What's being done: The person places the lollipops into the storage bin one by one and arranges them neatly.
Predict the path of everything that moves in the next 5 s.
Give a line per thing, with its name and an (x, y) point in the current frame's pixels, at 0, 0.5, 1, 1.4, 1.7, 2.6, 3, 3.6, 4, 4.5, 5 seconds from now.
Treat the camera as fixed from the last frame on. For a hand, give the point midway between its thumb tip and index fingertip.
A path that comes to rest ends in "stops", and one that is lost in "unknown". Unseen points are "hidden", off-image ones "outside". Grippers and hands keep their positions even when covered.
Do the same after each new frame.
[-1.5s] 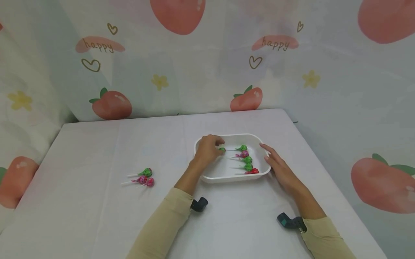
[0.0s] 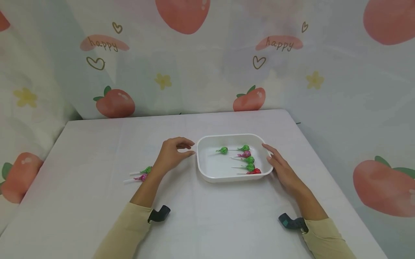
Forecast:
green lollipop: (148, 170) (148, 170) (148, 170) (149, 171) (148, 170) (147, 171) (147, 167) (153, 156) (161, 152) (176, 145) (188, 143)
left hand: (201, 149) (172, 158) (161, 166) (159, 168) (158, 169) (157, 172) (157, 167) (164, 157) (171, 152) (187, 146) (198, 144)

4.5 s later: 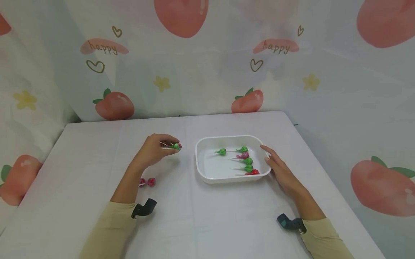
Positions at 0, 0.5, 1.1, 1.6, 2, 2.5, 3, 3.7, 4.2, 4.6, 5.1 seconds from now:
green lollipop: (176, 147) (187, 145) (205, 146) (221, 152) (226, 153) (225, 155) (224, 156) (222, 157) stops
left hand: (186, 147) (197, 146) (215, 148) (232, 154) (235, 154) (235, 156) (233, 157) (231, 158) (230, 156) (232, 156) (235, 152)

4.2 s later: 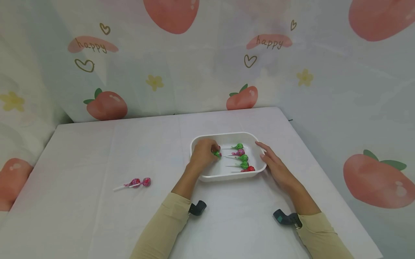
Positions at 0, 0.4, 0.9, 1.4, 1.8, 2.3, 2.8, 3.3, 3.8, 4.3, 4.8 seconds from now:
left hand: (226, 154) (227, 153) (230, 150) (220, 151) (204, 155) (177, 163) (160, 174) (157, 180) (153, 185) (153, 186) (155, 180)

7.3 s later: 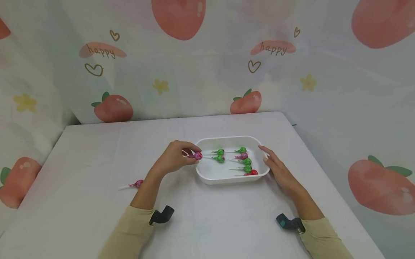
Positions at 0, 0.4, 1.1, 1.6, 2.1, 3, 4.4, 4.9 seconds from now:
pink lollipop: (197, 155) (208, 156) (222, 160) (222, 163) (225, 167) (224, 166) stops
left hand: (207, 157) (217, 158) (231, 161) (231, 164) (229, 166) (227, 165) (222, 162) (226, 161)

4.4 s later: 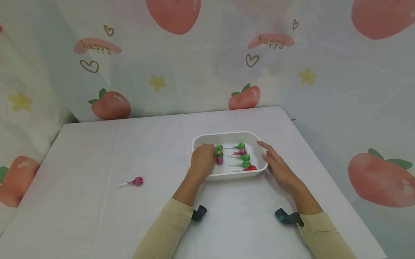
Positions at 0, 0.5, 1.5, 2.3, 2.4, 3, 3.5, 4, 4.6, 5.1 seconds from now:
pink lollipop: (137, 181) (137, 181) (137, 181) (137, 181) (137, 181) (137, 180) (137, 180) (139, 176) (152, 166) (163, 161)
left hand: (220, 158) (224, 158) (194, 163) (155, 179) (154, 180) (149, 180) (150, 180) (151, 177) (163, 167) (175, 162)

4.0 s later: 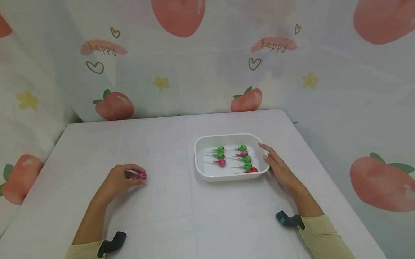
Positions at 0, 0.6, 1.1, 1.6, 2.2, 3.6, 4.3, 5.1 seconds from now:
pink lollipop: (141, 176) (155, 166) (165, 161) (183, 155) (206, 155) (224, 166) (223, 167) (221, 170)
left hand: (153, 177) (165, 168) (177, 162) (194, 157) (217, 157) (234, 167) stops

